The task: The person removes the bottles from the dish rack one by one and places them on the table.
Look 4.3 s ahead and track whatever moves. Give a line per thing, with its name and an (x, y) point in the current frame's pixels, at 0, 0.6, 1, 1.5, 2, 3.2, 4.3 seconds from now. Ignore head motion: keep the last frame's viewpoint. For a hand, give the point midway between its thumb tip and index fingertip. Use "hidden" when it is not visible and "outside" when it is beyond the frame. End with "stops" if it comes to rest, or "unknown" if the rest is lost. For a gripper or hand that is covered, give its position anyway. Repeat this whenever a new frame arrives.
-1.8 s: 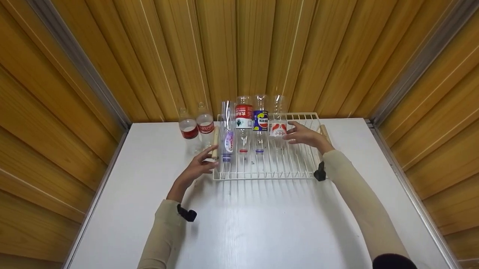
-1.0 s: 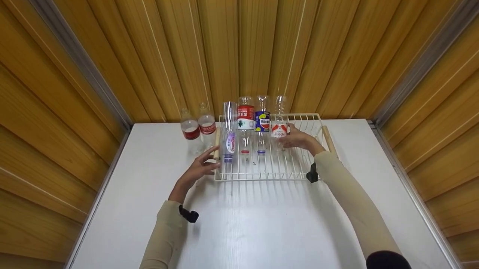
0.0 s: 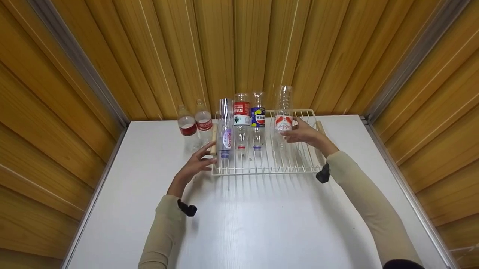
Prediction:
clear bottle with white and red label: (284, 118) (286, 109) (278, 112) (270, 123) (268, 136) (262, 155) (251, 151)
left hand: (220, 152) (221, 152) (220, 152) (220, 153) (220, 153) (243, 159) (233, 161)
right hand: (290, 127) (293, 121) (292, 123) (290, 129) (290, 135) (284, 147) (299, 144)

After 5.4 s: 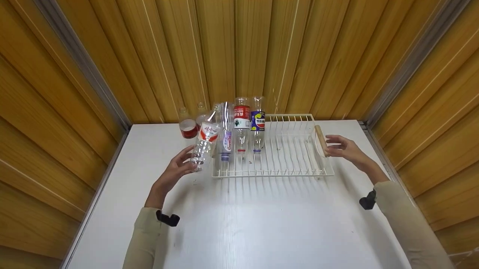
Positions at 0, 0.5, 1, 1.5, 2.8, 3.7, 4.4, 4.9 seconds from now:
clear bottle with white and red label: (207, 137) (188, 139) (180, 147) (180, 156) (174, 143) (173, 138) stops
left hand: (200, 156) (196, 159) (190, 163) (185, 167) (178, 156) (177, 151) (174, 153) (171, 160)

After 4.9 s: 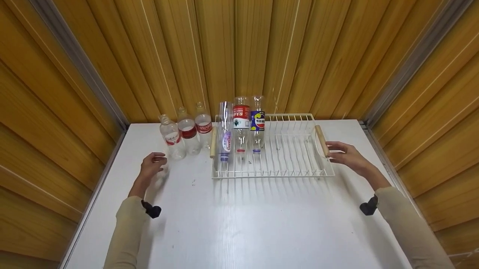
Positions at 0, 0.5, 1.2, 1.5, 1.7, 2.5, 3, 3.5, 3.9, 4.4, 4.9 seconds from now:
clear Pepsi bottle with blue and yellow label: (257, 123) (257, 123) (257, 123) (257, 123) (257, 123) (257, 123) (257, 123) (257, 123) (257, 123) (262, 123) (273, 120)
left hand: (170, 160) (189, 162) (218, 156) stops
right hand: (331, 152) (331, 151) (331, 152) (331, 151) (331, 149) (295, 131) (271, 132) (263, 130) (262, 132) (268, 131) (278, 130)

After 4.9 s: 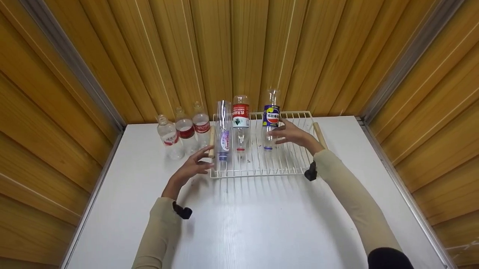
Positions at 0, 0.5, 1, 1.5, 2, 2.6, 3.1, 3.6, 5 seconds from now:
clear Pepsi bottle with blue and yellow label: (271, 119) (275, 121) (260, 138) (260, 146) (257, 152) (251, 160) (247, 158) (231, 151) (162, 139)
left hand: (217, 157) (218, 158) (217, 157) (217, 157) (221, 149) (238, 165) (233, 164) (219, 160) (172, 154)
right hand: (276, 128) (284, 130) (280, 135) (280, 143) (278, 148) (271, 154) (277, 149) (303, 143) (334, 143)

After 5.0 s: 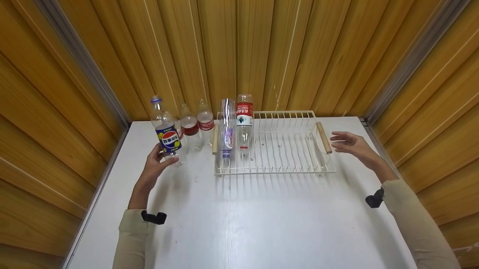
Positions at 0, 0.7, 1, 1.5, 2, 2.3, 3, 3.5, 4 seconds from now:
clear Pepsi bottle with blue and yellow label: (168, 134) (152, 146) (153, 150) (154, 142) stops
left hand: (177, 150) (164, 159) (163, 164) (163, 156) (163, 153) (161, 155) (166, 170) (197, 164) (217, 154)

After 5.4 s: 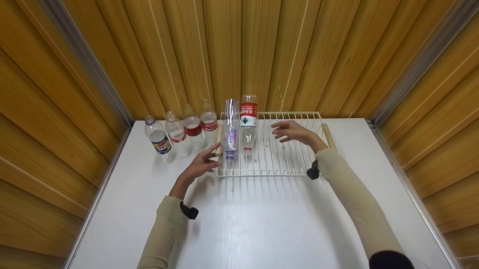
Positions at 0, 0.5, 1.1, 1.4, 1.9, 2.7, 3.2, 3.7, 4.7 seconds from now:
clear water bottle with red label and green mountain logo: (249, 123) (249, 123) (247, 122) (247, 122) (254, 121) (269, 120) (268, 121) (260, 135) (264, 149)
right hand: (277, 133) (259, 133) (253, 134) (251, 135) (259, 132) (275, 135) (279, 136) (280, 141) (287, 148)

